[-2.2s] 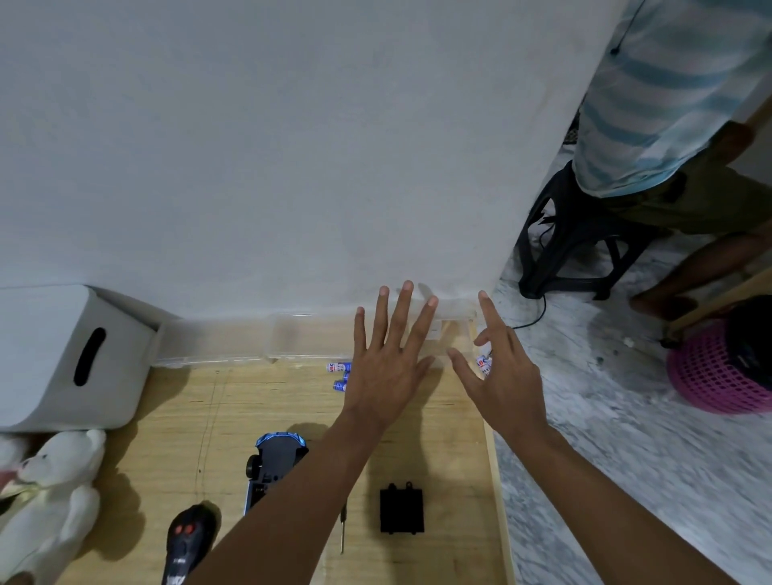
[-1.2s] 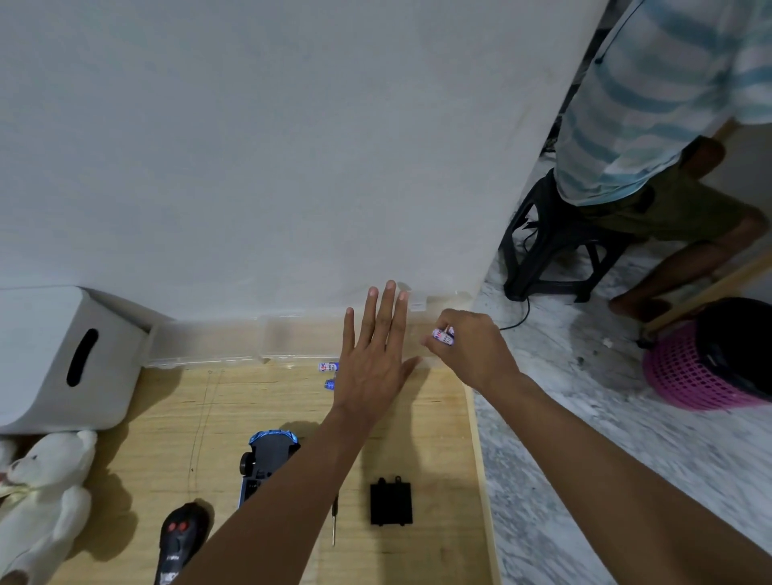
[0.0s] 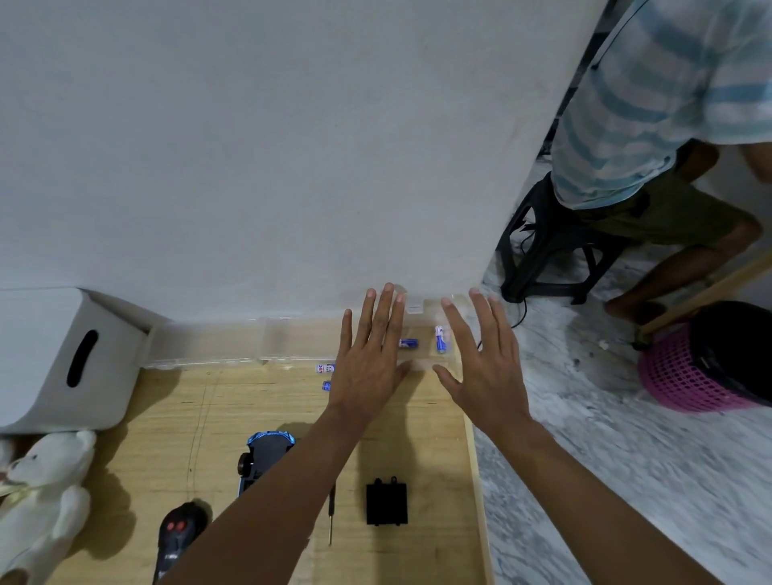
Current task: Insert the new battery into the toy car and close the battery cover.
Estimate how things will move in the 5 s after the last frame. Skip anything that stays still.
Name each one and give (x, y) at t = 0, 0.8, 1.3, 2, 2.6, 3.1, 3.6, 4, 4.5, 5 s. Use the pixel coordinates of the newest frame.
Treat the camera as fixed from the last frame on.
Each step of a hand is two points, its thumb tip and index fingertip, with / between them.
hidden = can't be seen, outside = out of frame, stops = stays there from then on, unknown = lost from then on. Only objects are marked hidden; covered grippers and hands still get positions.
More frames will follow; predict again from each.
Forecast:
blue toy car: (264, 464) (264, 464) (264, 464) (262, 500) (244, 468) (235, 455) (242, 452) (241, 452) (235, 459) (258, 459)
blue and white AA battery: (327, 368) (327, 368) (327, 368) (327, 368) (327, 368) (327, 368) (327, 368) (327, 368) (340, 403) (355, 442)
blue and white AA battery: (327, 386) (327, 386) (327, 386) (327, 386) (333, 385) (338, 382) (339, 411) (350, 417) (365, 425) (380, 433)
small clear plastic box lid: (420, 304) (412, 333) stops
left hand: (420, 359)/(394, 296) (388, 377)/(394, 348) (395, 372)/(402, 353) (267, 555)/(262, 433) (241, 522)/(249, 406) (232, 506)/(244, 393) (237, 501)/(246, 394) (237, 502)/(245, 393) (231, 508)/(237, 398) (253, 508)/(262, 400)
right hand: (439, 362)/(453, 305) (429, 370)/(432, 348) (426, 364)/(430, 349) (340, 406)/(324, 379) (338, 410)/(335, 391) (341, 394)/(349, 377) (334, 407)/(336, 424) (326, 386)/(325, 383) (312, 397)/(334, 395) (350, 464)/(361, 432)

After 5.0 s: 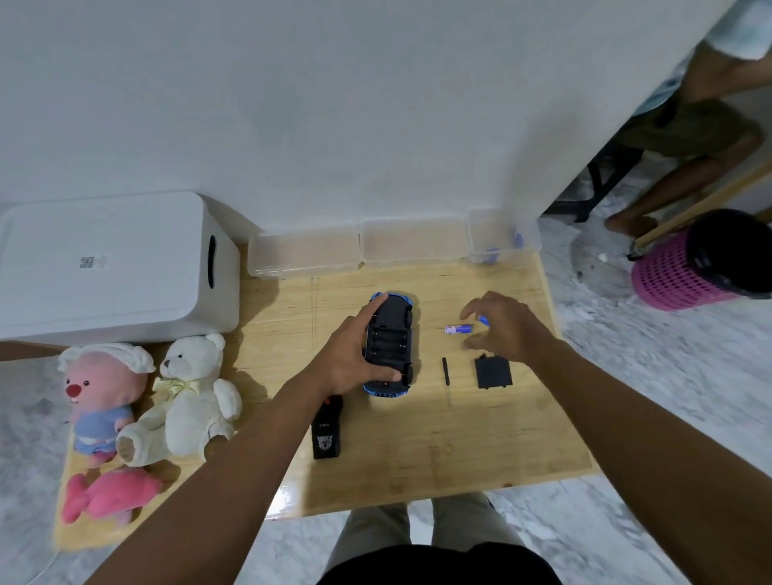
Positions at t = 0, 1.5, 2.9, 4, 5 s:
blue toy car: (390, 344) (398, 328) (383, 338) (382, 340) (391, 333)
blue and white AA battery: (458, 329) (396, 317) hidden (378, 331) (387, 321)
blue and white AA battery: (482, 320) (445, 324) hidden (422, 311) (412, 336)
left hand: (401, 378)/(386, 294) (413, 365)/(381, 276) (394, 377)/(360, 284) (391, 380)/(357, 292) (401, 373)/(365, 285)
right hand: (461, 346)/(464, 321) (402, 315)/(412, 311) (374, 342)/(370, 324) (410, 324)/(385, 289) (402, 347)/(418, 319)

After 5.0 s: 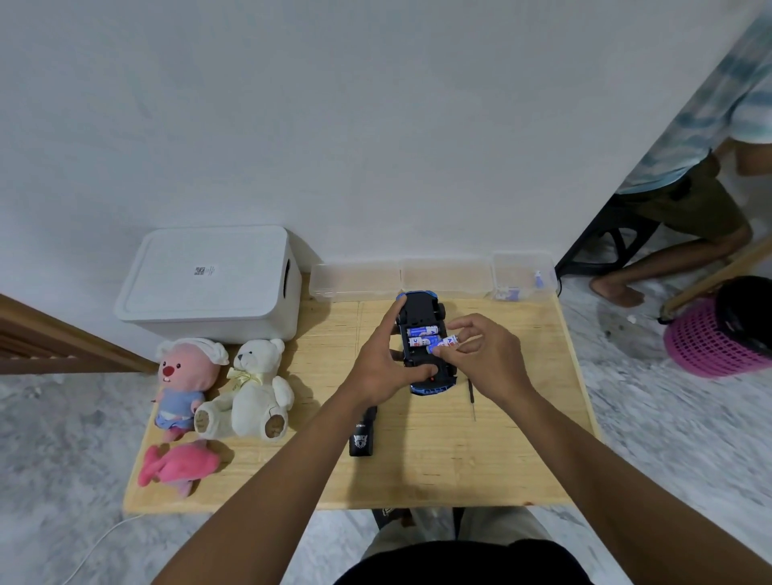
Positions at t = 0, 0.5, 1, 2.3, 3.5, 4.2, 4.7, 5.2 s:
blue toy car: (425, 343) (425, 337) (458, 351) (490, 391) (500, 387) (439, 376) (442, 361) (443, 357)
black battery cover: (520, 394) (520, 394) (520, 394) (512, 380) (499, 385) (437, 374) (440, 360) (441, 354)
small black screwdriver: (472, 397) (472, 397) (472, 397) hidden hidden (468, 385) (472, 308) (466, 304)
blue and white AA battery: (422, 330) (423, 326) (457, 341) (484, 380) hidden hidden hidden hidden
blue and white AA battery: (443, 344) (427, 344) (459, 360) (492, 400) hidden hidden hidden hidden
blue and white AA battery: (421, 341) (424, 336) (458, 350) (486, 391) hidden hidden hidden hidden
left hand: (432, 372)/(407, 299) (433, 366)/(407, 294) (464, 380)/(441, 307) (502, 424)/(477, 353) (512, 417)/(484, 345) (445, 406)/(427, 337) (444, 394)/(434, 319) (444, 389)/(435, 313)
right hand: (434, 350)/(448, 329) (442, 340)/(441, 343) (515, 368)/(516, 357) (516, 395)/(514, 362) (496, 378)/(508, 366) (468, 389)/(478, 387) (474, 316)/(473, 303) (466, 311)/(465, 301)

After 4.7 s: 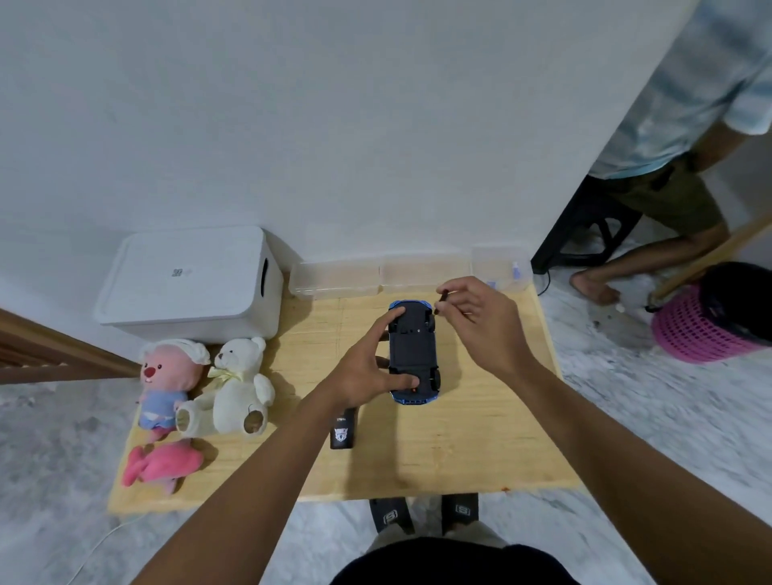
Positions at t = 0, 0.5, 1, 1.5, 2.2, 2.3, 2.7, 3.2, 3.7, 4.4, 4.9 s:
blue toy car: (414, 352) (414, 348) (410, 345) (409, 343) (403, 341) (404, 343) (403, 341) (401, 339) (393, 340) stops
black battery cover: (413, 351) (412, 346) (409, 343) (407, 341) (402, 339) (403, 341) (402, 338) (399, 337) (392, 338) stops
small black screwdriver: (442, 299) (432, 296) (431, 291) (427, 291) (410, 296) (410, 296) hidden hidden hidden hidden hidden
left hand: (417, 384)/(406, 312) (416, 379)/(406, 305) (414, 376)/(403, 302) (414, 374)/(401, 300) (408, 371)/(394, 299) (408, 372)/(394, 300) (407, 371)/(393, 298) (405, 370)/(391, 293) (397, 371)/(383, 294) stops
right hand: (442, 306)/(441, 294) (433, 302)/(431, 293) (430, 299)/(430, 289) (426, 298)/(426, 286) (417, 287)/(406, 274) (415, 287)/(409, 279) (408, 286)/(403, 275) (409, 282)/(403, 272) (399, 285)/(392, 276) stops

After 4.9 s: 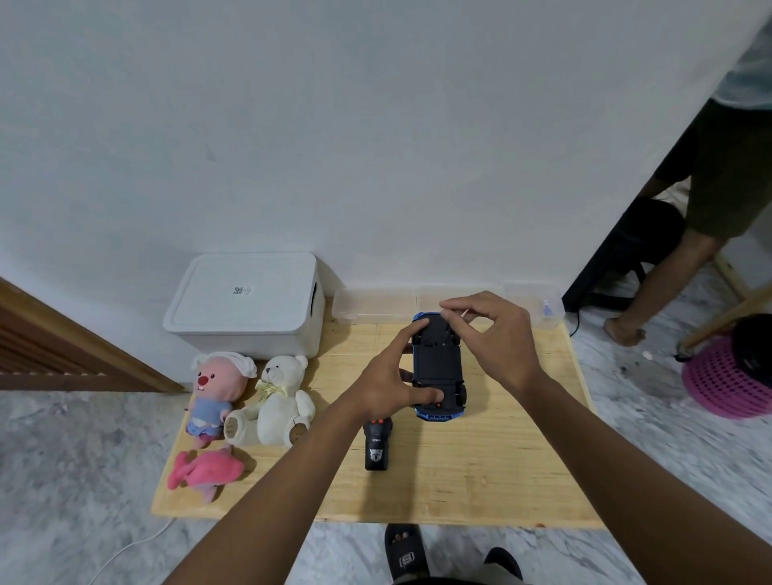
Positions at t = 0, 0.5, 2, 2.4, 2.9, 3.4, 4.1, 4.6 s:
blue toy car: (438, 365) (443, 365) (432, 376) (433, 375) (425, 372) (426, 370) (433, 371) (439, 383)
black battery cover: (438, 363) (443, 362) (430, 374) (431, 373) (425, 370) (424, 368) (431, 369) (439, 379)
left hand: (442, 396)/(429, 322) (447, 395)/(435, 321) (435, 406)/(423, 330) (435, 405)/(423, 329) (428, 401)/(416, 327) (428, 399)/(416, 326) (438, 401)/(423, 328) (421, 378)/(426, 332)
right hand: (448, 312)/(444, 304) (455, 313)/(448, 303) (432, 324)/(431, 317) (438, 321)/(432, 313) (427, 318)/(423, 310) (433, 318)/(424, 309) (463, 294)/(470, 298) (442, 384)/(438, 346)

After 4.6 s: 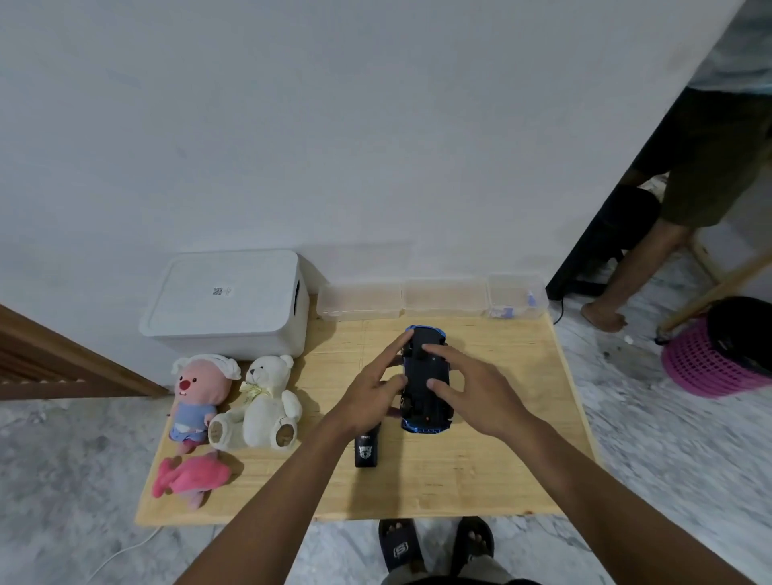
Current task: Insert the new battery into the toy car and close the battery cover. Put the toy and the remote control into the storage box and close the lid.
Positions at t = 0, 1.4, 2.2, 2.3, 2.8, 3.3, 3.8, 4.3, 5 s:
blue toy car: (426, 379) (450, 408) (457, 401) stops
small black screwdriver: hidden hidden hidden hidden hidden hidden hidden (388, 292) (358, 292)
long clear plastic box lid: (359, 299) (359, 299) (359, 299) (359, 299) (363, 296) (362, 294) (363, 277) stops
left hand: (408, 375)/(412, 328) (447, 395)/(432, 369) (441, 369)/(427, 358) (413, 352)/(396, 339) (355, 317)/(340, 279) (352, 314)/(341, 277) (339, 312)/(343, 262) stops
right hand: (429, 380)/(424, 342) (457, 403)/(462, 367) (470, 385)/(475, 366) (470, 364)/(477, 361) (383, 309)/(386, 281) (374, 303)/(384, 280) (374, 269)/(396, 265) (390, 301)/(379, 289) (357, 295)/(355, 290)

